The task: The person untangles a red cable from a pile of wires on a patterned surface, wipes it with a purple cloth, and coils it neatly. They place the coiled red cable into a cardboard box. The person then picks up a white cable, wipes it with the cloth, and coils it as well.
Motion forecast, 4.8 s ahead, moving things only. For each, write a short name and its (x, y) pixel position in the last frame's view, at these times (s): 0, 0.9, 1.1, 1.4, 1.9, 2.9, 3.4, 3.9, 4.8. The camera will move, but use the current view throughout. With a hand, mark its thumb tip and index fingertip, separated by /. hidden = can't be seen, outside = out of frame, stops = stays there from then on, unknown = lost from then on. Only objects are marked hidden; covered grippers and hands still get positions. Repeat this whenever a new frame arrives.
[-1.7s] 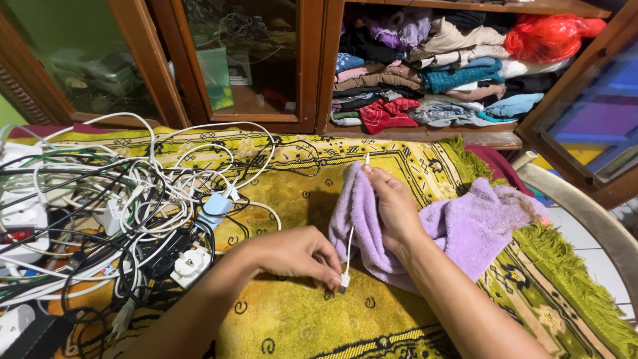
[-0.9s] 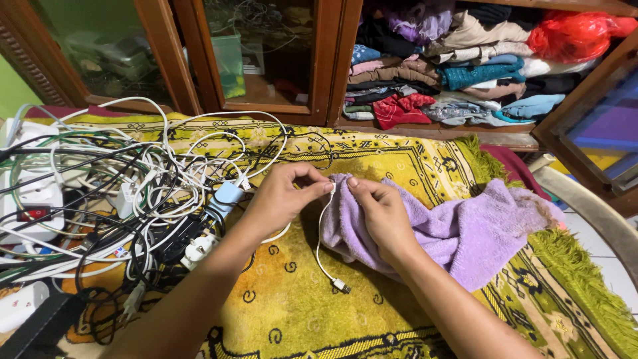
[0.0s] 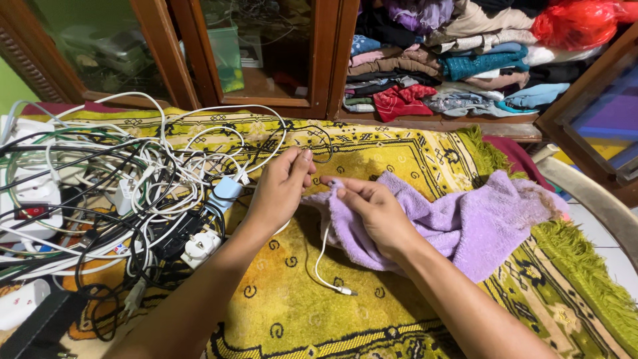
short white USB cable: (326, 234) (323, 237) (326, 237) (324, 237) (326, 238) (310, 191) (275, 175) (270, 171) (349, 176)
left hand: (309, 154)/(310, 173) (317, 162)/(317, 174) (328, 170)/(323, 181) (333, 185)/(329, 182) (326, 176)/(326, 176) (292, 148)/(292, 151) (245, 125)/(247, 128) (244, 122)/(247, 126) (315, 159)/(328, 150)
right hand: (339, 191)/(322, 185) (338, 190)/(323, 183) (339, 186)/(334, 190) (341, 188)/(331, 188) (336, 192)/(328, 195) (321, 209)/(320, 224) (312, 225)/(304, 218) (307, 236)/(318, 238) (387, 164)/(372, 168)

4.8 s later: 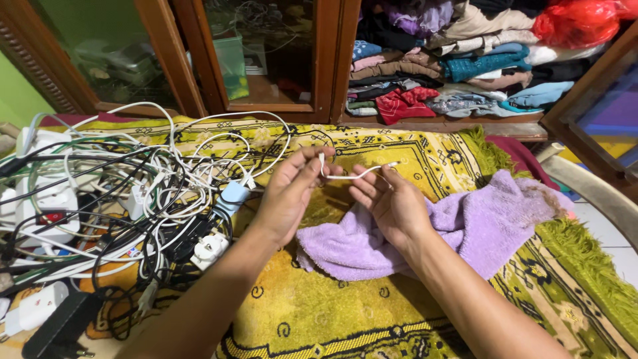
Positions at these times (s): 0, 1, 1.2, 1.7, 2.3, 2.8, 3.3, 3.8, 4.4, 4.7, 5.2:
short white USB cable: (351, 177) (338, 226) (345, 225) (354, 203) (337, 192) (338, 189) (336, 193) (334, 191) (338, 191) (336, 185) (331, 203)
left hand: (318, 161)/(330, 153) (336, 180)/(334, 177) (340, 184)/(336, 182) (343, 195)/(338, 186) (329, 186)/(325, 175) (339, 191)/(333, 181) (335, 189)/(331, 180) (329, 184)/(328, 174) (332, 188)/(336, 180) (327, 185)/(325, 178) (335, 190)/(335, 180)
right hand: (388, 165)/(374, 170) (348, 184)/(337, 190) (353, 180)/(347, 185) (365, 173)/(360, 174) (338, 199)/(335, 172) (343, 198)/(343, 164) (345, 194)/(344, 168) (348, 189)/(344, 194) (338, 197)/(337, 205) (350, 188)/(351, 179) (347, 195)/(346, 183)

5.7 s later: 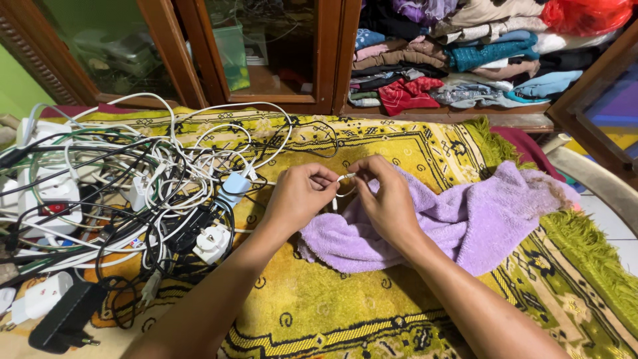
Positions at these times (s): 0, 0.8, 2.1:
short white USB cable: (339, 189) outside hidden
left hand: (336, 187)/(334, 181) outside outside
right hand: (356, 181)/(355, 171) (175, 217)/(147, 208) outside

